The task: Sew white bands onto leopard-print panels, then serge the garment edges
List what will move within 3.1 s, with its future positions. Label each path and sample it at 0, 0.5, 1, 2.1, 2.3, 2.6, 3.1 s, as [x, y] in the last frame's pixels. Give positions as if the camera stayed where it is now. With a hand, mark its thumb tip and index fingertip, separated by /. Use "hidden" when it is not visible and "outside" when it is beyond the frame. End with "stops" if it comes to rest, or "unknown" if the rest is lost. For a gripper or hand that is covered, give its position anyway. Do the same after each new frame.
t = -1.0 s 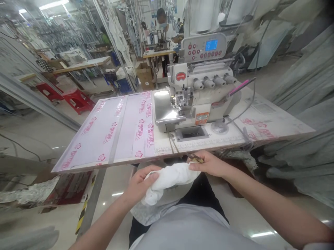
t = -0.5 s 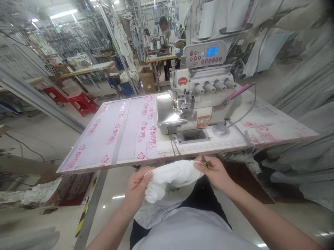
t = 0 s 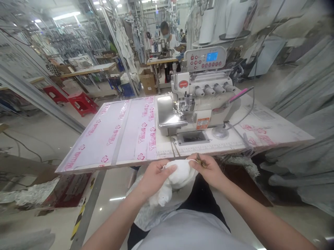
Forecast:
thread snips with brass-colored handles: [200, 161] [202, 156] [197, 159] [189, 158] [189, 158] [188, 160] [187, 161]
left hand: [176, 168]/[177, 171] [168, 167]/[169, 174] [167, 166]/[168, 170] [173, 172]/[171, 172] stops
right hand: [190, 162]/[189, 166] [191, 160]/[190, 162] [185, 164]/[182, 163] [179, 166]/[181, 171] [179, 166]/[181, 170] [178, 167]/[181, 172] [177, 169]/[179, 174]

